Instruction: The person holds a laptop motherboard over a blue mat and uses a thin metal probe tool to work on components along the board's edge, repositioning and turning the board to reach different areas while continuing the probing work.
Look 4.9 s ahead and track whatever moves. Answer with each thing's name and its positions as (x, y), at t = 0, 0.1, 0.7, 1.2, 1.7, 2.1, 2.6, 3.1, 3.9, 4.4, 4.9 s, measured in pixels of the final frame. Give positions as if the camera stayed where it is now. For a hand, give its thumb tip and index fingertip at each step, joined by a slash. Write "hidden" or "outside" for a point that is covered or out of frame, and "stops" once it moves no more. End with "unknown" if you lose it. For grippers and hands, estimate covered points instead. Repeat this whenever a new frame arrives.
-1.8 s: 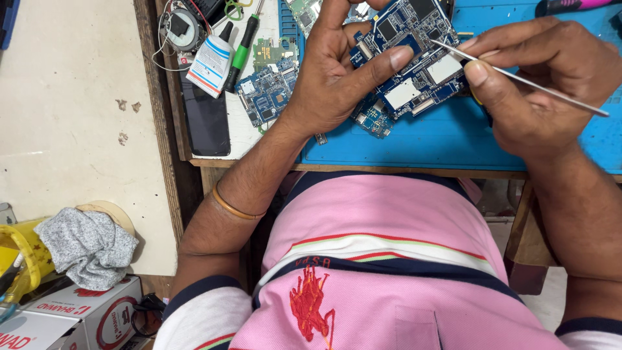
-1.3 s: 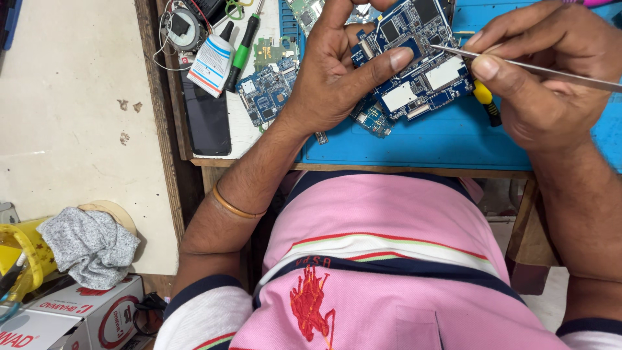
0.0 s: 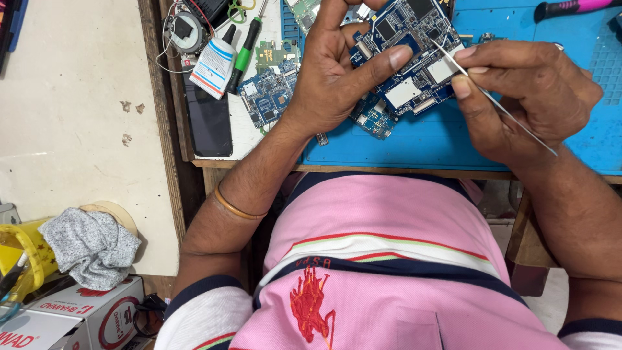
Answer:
thin metal tweezers probe: (494, 99) (494, 99) (518, 76) (525, 76) (542, 68) (538, 69) (534, 73) (538, 81) (536, 82) (518, 101) (514, 101)
left hand: (399, 56)/outside (400, 56)/outside (397, 57)/outside (399, 57)/outside (392, 50)/outside (394, 46)/outside (393, 47)/outside (392, 44)/outside (392, 46)/outside (399, 54)/outside (401, 53)/outside
right hand: (449, 76)/(472, 75) (448, 76)/(472, 74) (472, 68)/(494, 64) (474, 68)/(496, 64) (509, 58)/(518, 55) (502, 65)/(516, 60) (496, 69)/(509, 60) (493, 75)/(513, 64) (489, 73)/(503, 66) (470, 75)/(495, 75) (470, 74)/(491, 76)

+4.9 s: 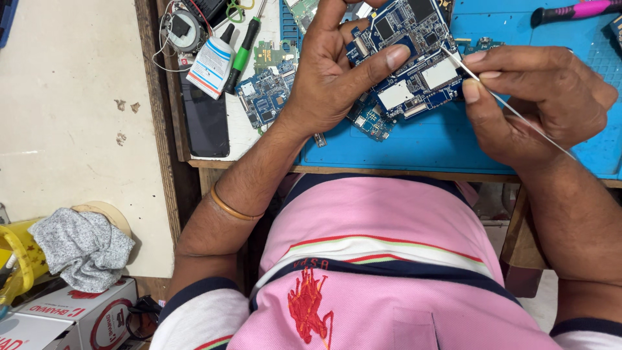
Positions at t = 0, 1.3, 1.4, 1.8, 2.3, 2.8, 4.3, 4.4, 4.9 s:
L-shaped dark blue motherboard: (406, 52) (408, 54) (408, 55) (406, 53) (404, 57) (408, 58) (427, 78) (428, 77) (423, 82)
thin metal tweezers probe: (507, 105) (541, 69) (541, 71) (544, 70) (542, 73) (544, 82) (537, 80) (534, 80) (553, 69)
left hand: (397, 56)/outside (398, 61)/(390, 4) (396, 60)/(392, 1) (396, 60)/(393, 12) (395, 57)/(398, 14) (399, 60)/(398, 17) (425, 95)/(414, 15) (423, 99)/(426, 5) (420, 103)/(430, 26)
right hand: (465, 78)/(485, 80) (493, 65)/(504, 58) (498, 66)/(513, 59) (501, 63)/(516, 56) (497, 61)/(507, 60) (496, 72)/(507, 66) (503, 57)/(526, 53) (500, 58)/(525, 54) (513, 54)/(536, 45)

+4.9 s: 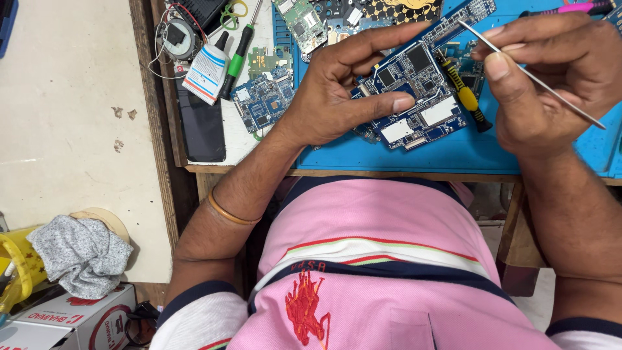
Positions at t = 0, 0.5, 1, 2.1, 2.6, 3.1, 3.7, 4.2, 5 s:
thin metal tweezers probe: (532, 75) (546, 63) (545, 66) (527, 76) (522, 81) (522, 96) (517, 96) (518, 95) (499, 110)
right hand: (494, 61)/(515, 53) (509, 54)/(523, 49) (496, 59)/(516, 53) (488, 61)/(508, 52) (480, 67)/(501, 62) (477, 73)/(505, 73) (472, 70)/(495, 70) (473, 67)/(498, 67) (460, 76)/(483, 83)

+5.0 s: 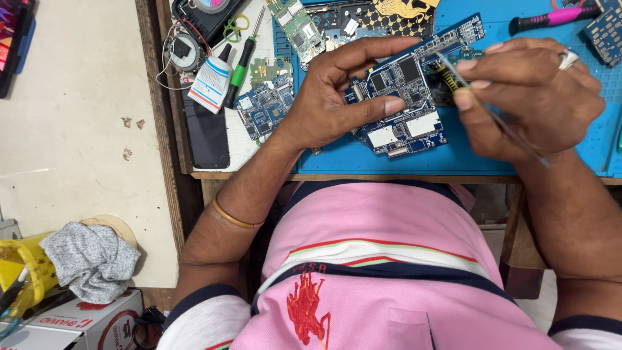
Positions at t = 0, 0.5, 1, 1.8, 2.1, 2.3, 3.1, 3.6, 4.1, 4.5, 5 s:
thin metal tweezers probe: (492, 112) (500, 104) (521, 85) (506, 97) (497, 97) (497, 98) (509, 99) (515, 97) (532, 85) (499, 108) (486, 105)
left hand: (398, 112)/(404, 54) (395, 113)/(404, 52) (398, 112)/(405, 50) (401, 109)/(405, 47) (401, 109)/(405, 48) (401, 110)/(406, 49) (399, 108)/(402, 49) (400, 107)/(403, 52) (399, 101)/(404, 54) (399, 95)/(402, 52) (401, 100)/(401, 55)
right hand: (454, 79)/(476, 86) (465, 79)/(488, 78) (489, 55)/(498, 60) (470, 75)/(486, 73) (467, 73)/(482, 73) (463, 76)/(479, 76) (474, 75)/(493, 72) (479, 73)/(499, 70) (493, 70)/(508, 63) (460, 83)/(482, 83) (450, 77)/(470, 80)

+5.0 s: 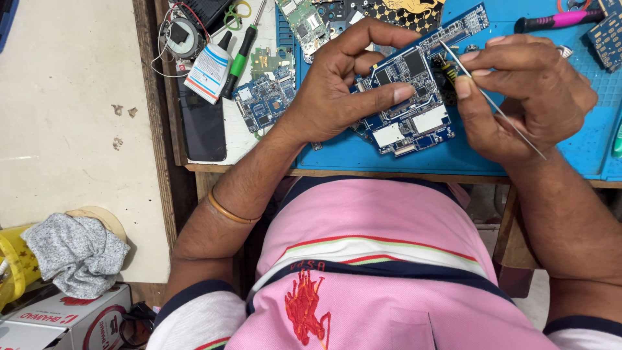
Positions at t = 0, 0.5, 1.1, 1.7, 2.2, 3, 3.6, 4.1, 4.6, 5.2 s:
thin metal tweezers probe: (492, 101) (502, 92) (496, 100) (498, 97) (547, 72) (531, 78) (493, 113) (531, 87) (524, 99) (547, 90)
right hand: (455, 72)/(477, 76) (469, 75)/(483, 75) (460, 75)/(481, 77) (462, 72)/(480, 70) (487, 65)/(503, 60) (480, 72)/(493, 68) (456, 91)/(477, 87) (496, 67)/(519, 63) (485, 79)/(507, 72) (511, 68)/(528, 59)

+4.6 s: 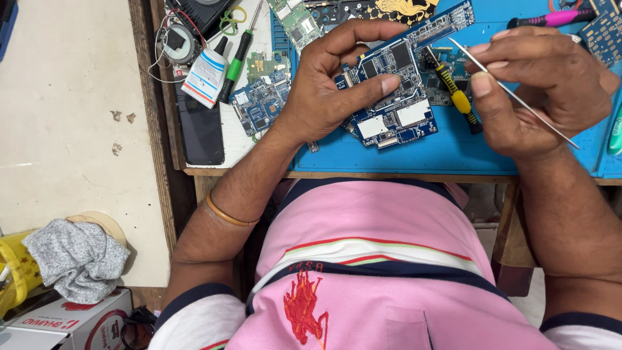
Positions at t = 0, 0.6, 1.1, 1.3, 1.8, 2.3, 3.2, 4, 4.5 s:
L-shaped dark blue motherboard: (390, 87) (387, 87) (383, 87) (382, 87) (381, 96) (382, 94) (372, 101) (371, 108) (369, 117)
thin metal tweezers probe: (513, 94) (536, 85) (534, 85) (539, 83) (531, 92) (542, 91) (521, 105) (536, 94) (543, 92)
left hand: (391, 85)/(395, 38) (389, 86)/(394, 42) (389, 89)/(398, 42) (388, 89)/(396, 42) (387, 96)/(396, 55) (388, 96)/(397, 55) (378, 103)/(387, 62) (381, 109)/(394, 69) (376, 120)/(392, 86)
right hand: (474, 76)/(495, 68) (499, 64)/(516, 55) (491, 64)/(513, 55) (493, 62)/(513, 52) (488, 72)/(509, 64) (497, 69)/(514, 64) (475, 80)/(494, 82) (486, 85)/(506, 81) (490, 100)/(496, 92)

